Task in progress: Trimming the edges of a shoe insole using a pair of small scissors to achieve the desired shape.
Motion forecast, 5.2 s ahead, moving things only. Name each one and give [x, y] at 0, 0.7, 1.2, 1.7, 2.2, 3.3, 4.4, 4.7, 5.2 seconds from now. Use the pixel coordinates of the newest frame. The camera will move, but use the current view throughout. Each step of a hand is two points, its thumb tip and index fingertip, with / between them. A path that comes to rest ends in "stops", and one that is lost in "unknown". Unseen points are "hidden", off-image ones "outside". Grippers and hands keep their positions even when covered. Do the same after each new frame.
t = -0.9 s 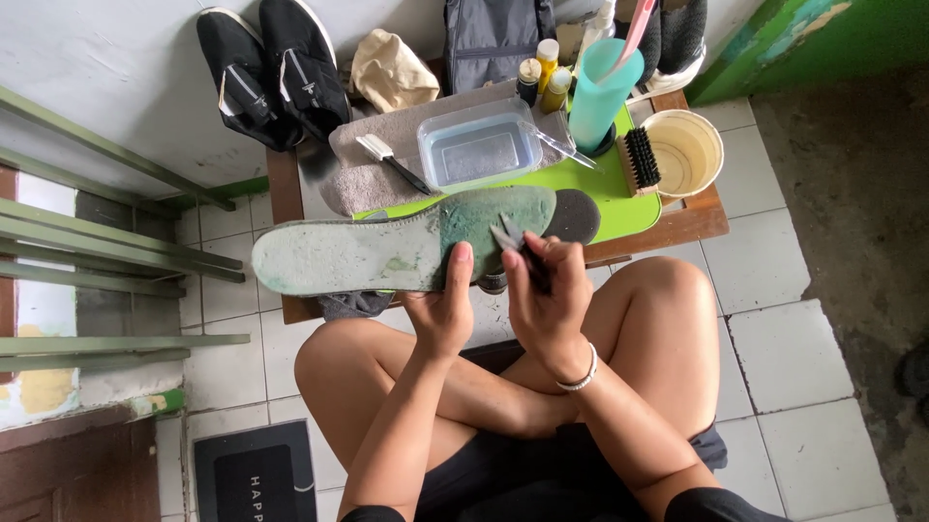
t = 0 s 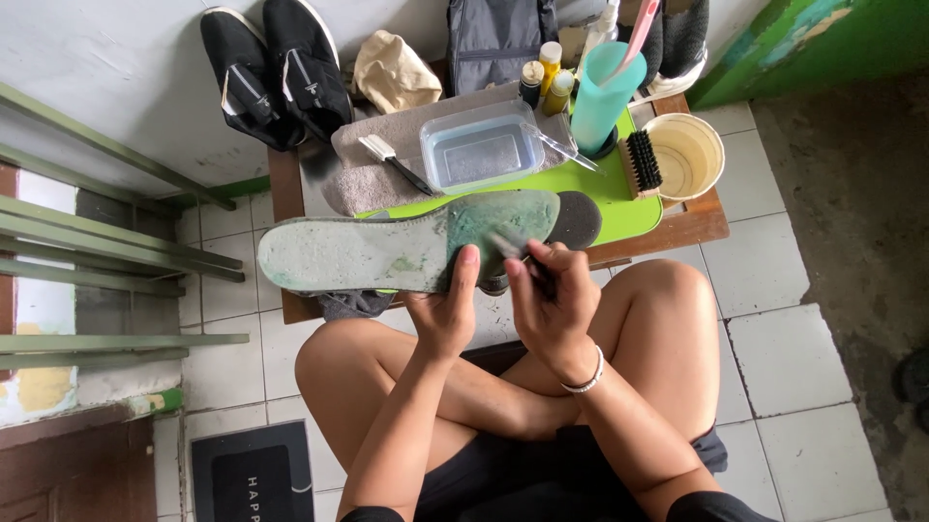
small black thread scissors: [525, 260] [517, 257] [520, 266] [520, 258] [516, 258] [530, 267] [525, 258] [558, 246] [531, 257]
left hand: [469, 256]/[473, 261] [480, 260]/[484, 259] [472, 259]/[474, 260] [481, 260]/[486, 266] [479, 262]/[477, 249] [471, 261]/[472, 255] [494, 258]/[461, 224] [494, 263]/[469, 230] [497, 263]/[476, 233]
right hand: [511, 258]/[530, 255] [503, 258]/[518, 254] [500, 264]/[524, 258] [508, 258]/[524, 254] [505, 258]/[521, 253] [520, 262]/[532, 255] [512, 259]/[531, 248] [541, 238]/[555, 238] [518, 255]/[531, 254]

